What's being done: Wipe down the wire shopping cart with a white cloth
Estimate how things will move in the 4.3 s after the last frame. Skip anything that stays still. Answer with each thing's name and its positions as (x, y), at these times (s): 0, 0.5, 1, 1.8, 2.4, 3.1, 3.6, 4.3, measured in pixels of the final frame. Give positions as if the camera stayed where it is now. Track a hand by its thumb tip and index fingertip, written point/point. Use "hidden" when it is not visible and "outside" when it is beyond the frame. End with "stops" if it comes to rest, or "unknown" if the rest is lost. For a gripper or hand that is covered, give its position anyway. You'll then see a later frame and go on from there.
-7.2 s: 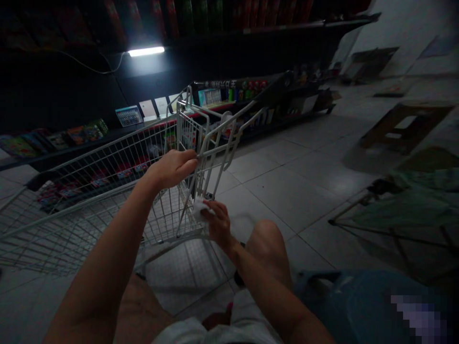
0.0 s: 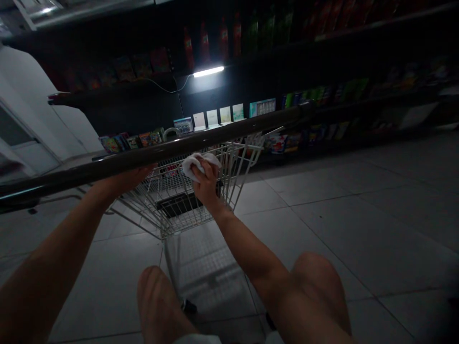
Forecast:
wire shopping cart: (188, 191) (194, 190) (191, 188) (192, 187) (193, 185) (199, 180) stops
white cloth: (198, 164) (209, 202) (211, 192) (184, 170) (209, 197) (221, 193) (248, 163) (264, 147)
left hand: (150, 165)/(153, 164) (162, 161)/(162, 151) (164, 160)/(165, 148) (166, 159)/(168, 153) (169, 159)/(171, 151) (174, 157)/(171, 150) (178, 156)/(172, 149) (177, 155)/(170, 146)
right hand: (196, 176)/(188, 166) (211, 210)/(203, 200) (205, 200)/(207, 185) (174, 187)/(165, 173) (211, 205)/(202, 202) (222, 201)/(214, 197) (242, 176)/(238, 167) (255, 164)/(257, 145)

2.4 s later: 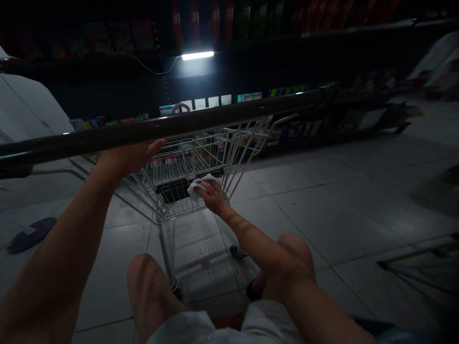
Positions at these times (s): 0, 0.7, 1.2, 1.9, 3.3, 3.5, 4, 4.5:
wire shopping cart: (188, 172) (194, 167) (197, 165) (196, 166) (193, 168) (192, 168) (196, 165) (198, 163)
white cloth: (201, 186) (212, 183) (241, 152) (256, 136) (234, 181) (258, 129) (260, 143) (244, 164)
left hand: (163, 143)/(165, 136) (169, 142)/(164, 135) (173, 141)/(165, 135) (173, 140)/(163, 131) (171, 140)/(163, 131) (168, 142)/(162, 133) (169, 142)/(158, 123) (170, 144)/(164, 134)
right hand: (203, 195)/(193, 191) (213, 190)/(206, 187) (235, 164)/(231, 156) (247, 153)/(250, 134) (238, 181)/(236, 176) (258, 141)/(258, 121) (260, 155)/(256, 143) (239, 169)/(234, 165)

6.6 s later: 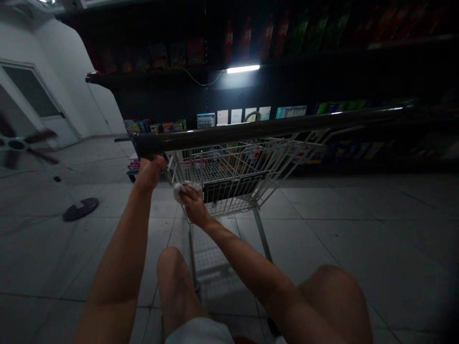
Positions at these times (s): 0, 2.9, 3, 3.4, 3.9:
wire shopping cart: (226, 174) hidden (243, 168) (240, 171) (237, 168)
white cloth: (184, 191) (299, 96) (265, 102) (265, 110) (301, 115)
right hand: (184, 200)/(175, 191) (287, 117)/(288, 97) (263, 118)/(256, 103) (267, 139)/(251, 127) (299, 138)/(287, 119)

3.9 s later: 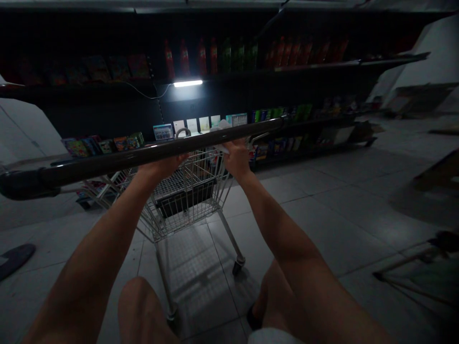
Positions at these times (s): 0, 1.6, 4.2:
wire shopping cart: (183, 182) (164, 193) hidden
white cloth: (223, 130) (134, 157) (101, 186)
left hand: (189, 151)/(177, 148) (154, 163)/(147, 158) unknown
right hand: (226, 148)/(214, 133) (145, 179)/(133, 175) (103, 208)/(98, 197)

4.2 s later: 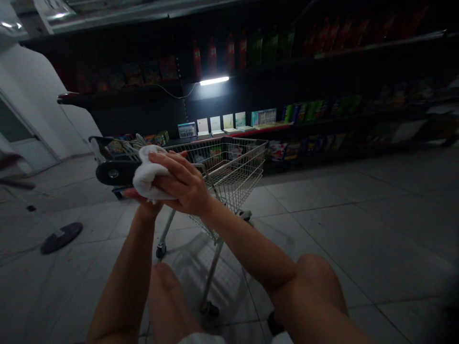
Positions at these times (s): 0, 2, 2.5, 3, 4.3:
white cloth: (151, 175) (211, 228) (214, 219) (199, 209) (205, 200)
right hand: (152, 193)/(148, 184) (214, 230)/(210, 225) (210, 216)/(209, 212) (202, 204)/(206, 200) (203, 202)/(201, 192)

